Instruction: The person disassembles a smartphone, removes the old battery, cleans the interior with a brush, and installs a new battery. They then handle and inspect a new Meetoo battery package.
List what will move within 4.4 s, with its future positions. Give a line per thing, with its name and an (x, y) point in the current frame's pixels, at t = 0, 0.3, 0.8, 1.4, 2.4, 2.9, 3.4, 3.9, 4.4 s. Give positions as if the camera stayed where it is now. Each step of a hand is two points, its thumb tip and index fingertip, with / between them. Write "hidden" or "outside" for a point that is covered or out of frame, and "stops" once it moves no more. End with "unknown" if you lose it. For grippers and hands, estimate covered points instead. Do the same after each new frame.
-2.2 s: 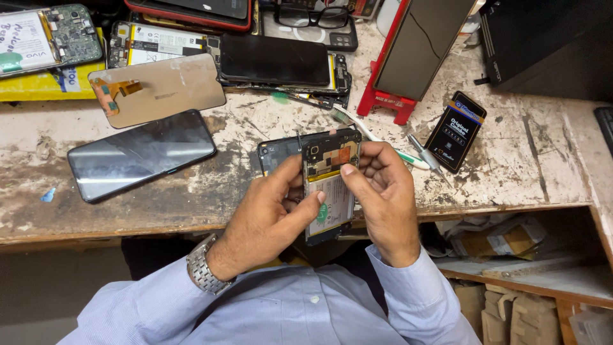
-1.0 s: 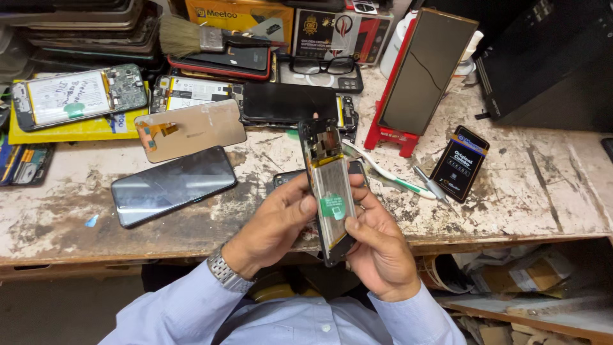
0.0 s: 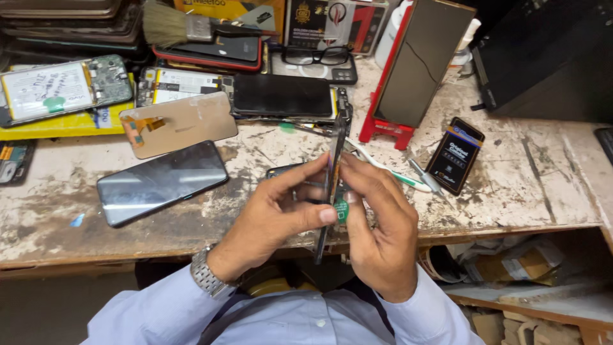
backless smartphone with Meetoo-labelled screen: (331, 187) (333, 171) (336, 172) (337, 167) (341, 86) (346, 86) (348, 75) (339, 175) (341, 267)
left hand: (328, 216)/(330, 159) (336, 206)/(326, 145) (345, 209)/(328, 141) (347, 209)/(329, 134) (360, 117)/(328, 37) (354, 125)/(326, 49) (359, 120)/(329, 36) (350, 206)/(323, 138) (315, 270)/(324, 245)
right hand: (352, 195)/(343, 170) (357, 192)/(353, 165) (355, 187)/(361, 169) (358, 185)/(363, 167) (366, 112)/(370, 94) (368, 118)/(374, 99) (371, 109)/(381, 99) (361, 198)/(369, 186) (355, 268)/(361, 258)

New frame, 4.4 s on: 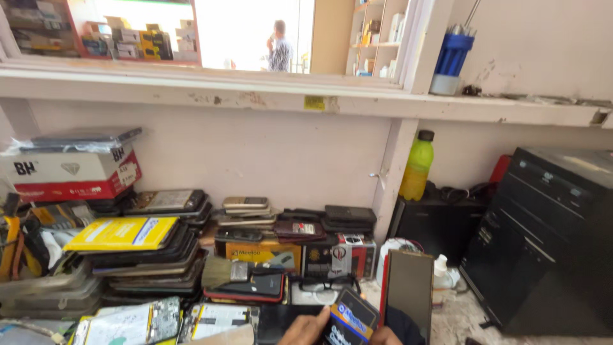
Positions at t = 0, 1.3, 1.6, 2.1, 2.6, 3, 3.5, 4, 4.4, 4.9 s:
backless smartphone with Meetoo-labelled screen: (347, 331) (334, 173) (334, 176) (339, 182) (328, 166) (320, 162) (260, 125) (273, 133) (263, 146) (290, 143)
black Meetoo Original Combo screen panel: (462, 202) (462, 202) (462, 202) (462, 202) (462, 202) (462, 202) (454, 209) (452, 203) (460, 191) (534, 205)
left hand: (320, 333)/(328, 305) (344, 219)/(308, 143) (341, 205)/(311, 143) (314, 175)/(324, 167) (306, 162)/(318, 155) (297, 160)/(307, 152) (232, 131)/(243, 122) (244, 138)/(257, 128) (235, 149)/(244, 140) (265, 145)/(271, 138)
right hand: (362, 332)/(368, 319) (359, 194)/(360, 169) (362, 183)/(362, 166) (375, 177)/(367, 165) (380, 184)/(377, 166) (494, 212)/(512, 211) (429, 220)/(470, 184) (438, 213)/(482, 187) (477, 195)/(479, 183) (562, 225)/(552, 209)

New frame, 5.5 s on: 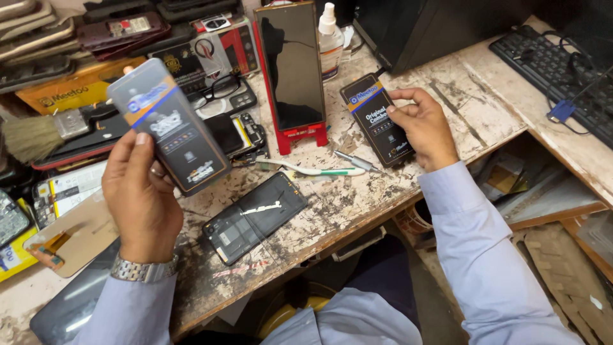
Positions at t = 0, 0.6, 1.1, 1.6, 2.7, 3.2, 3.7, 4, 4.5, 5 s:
backless smartphone with Meetoo-labelled screen: (170, 127) (257, 163) (250, 160) (252, 161) (255, 158) (255, 158) (274, 171) (275, 172) (273, 171) (270, 169)
left hand: (141, 138)/(148, 128) (231, 164)/(240, 153) (223, 161)/(232, 149) (225, 162)/(233, 149) (227, 160)/(236, 146) (230, 163)/(237, 144) (249, 174)/(257, 158) (250, 175)/(258, 162) (248, 175)/(257, 159) (245, 170)/(253, 155)
right hand: (389, 111)/(391, 97) (384, 115)/(388, 106) (367, 128)/(385, 111) (362, 133)/(380, 107) (289, 209)/(285, 154) (288, 209)/(285, 155) (311, 117)/(296, 114) (305, 121)/(297, 117) (307, 120)/(295, 119) (310, 125)/(296, 118)

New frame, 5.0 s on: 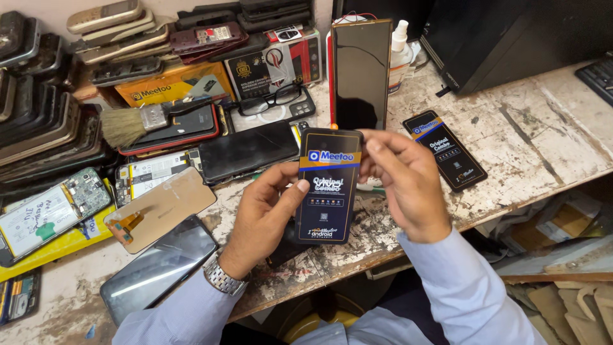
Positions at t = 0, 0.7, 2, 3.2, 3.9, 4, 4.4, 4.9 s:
backless smartphone with Meetoo-labelled screen: (328, 187) (312, 197) (307, 202) (307, 203) (306, 204) stops
left hand: (304, 186)/(312, 171) (318, 189)/(303, 175) (282, 166)/(301, 177) (310, 183)/(308, 174) (283, 168)/(305, 174) (301, 178)/(308, 175) (288, 171)/(307, 172) (300, 174)/(310, 171)
right hand: (374, 149)/(359, 140) (328, 233)/(326, 213) (328, 240)/(321, 216) (329, 240)/(322, 217) (328, 241)/(320, 218) (328, 242)/(321, 220) (329, 242)/(319, 217) (328, 243)/(320, 223)

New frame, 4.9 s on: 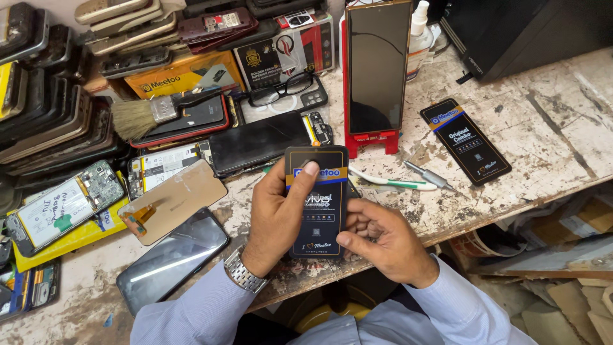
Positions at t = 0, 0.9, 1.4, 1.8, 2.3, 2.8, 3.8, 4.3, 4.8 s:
backless smartphone with Meetoo-labelled screen: (316, 201) (322, 195) (322, 189) (324, 189) (330, 189) stops
left hand: (313, 168)/(323, 165) (309, 173)/(319, 168) (308, 171)/(319, 163) (310, 171)/(321, 161) (320, 187)/(324, 164) (316, 191)/(322, 161) stops
right hand: (342, 239)/(333, 218) (356, 224)/(350, 195) (362, 219)/(353, 188) (362, 219)/(353, 188) (367, 217)/(358, 186) (366, 221)/(360, 187) (366, 220)/(359, 188) (368, 219)/(360, 186) (367, 218)/(356, 189)

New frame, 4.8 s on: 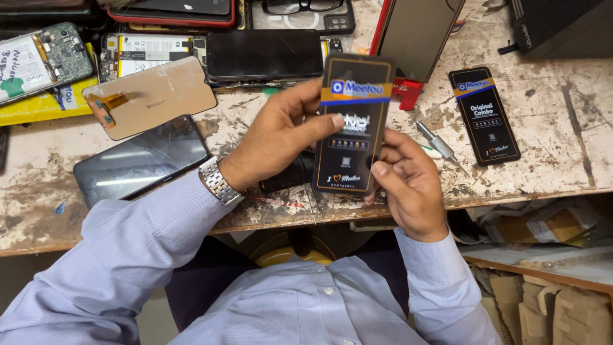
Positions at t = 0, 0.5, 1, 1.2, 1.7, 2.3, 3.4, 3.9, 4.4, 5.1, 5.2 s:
backless smartphone with Meetoo-labelled screen: (351, 126) (411, 120) (412, 120) (411, 121) (411, 120) (411, 120) (412, 120) (415, 117) (411, 117) stops
left hand: (338, 123)/(352, 92) (355, 145)/(363, 116) (355, 140)/(363, 149) (348, 130)/(359, 146) (352, 143)/(362, 145) (349, 127)/(358, 148) (349, 128)/(361, 141) (354, 156)/(373, 139) (359, 151)/(376, 126) (351, 156)/(364, 139) (353, 156)/(358, 143)
right hand: (375, 166)/(372, 133) (405, 152)/(421, 114) (404, 152)/(427, 113) (403, 153)/(425, 115) (403, 152)/(424, 116) (404, 151)/(427, 113) (402, 152)/(425, 115) (418, 146)/(429, 110) (421, 139)/(421, 107) (411, 148)/(422, 112) (407, 149)/(421, 113)

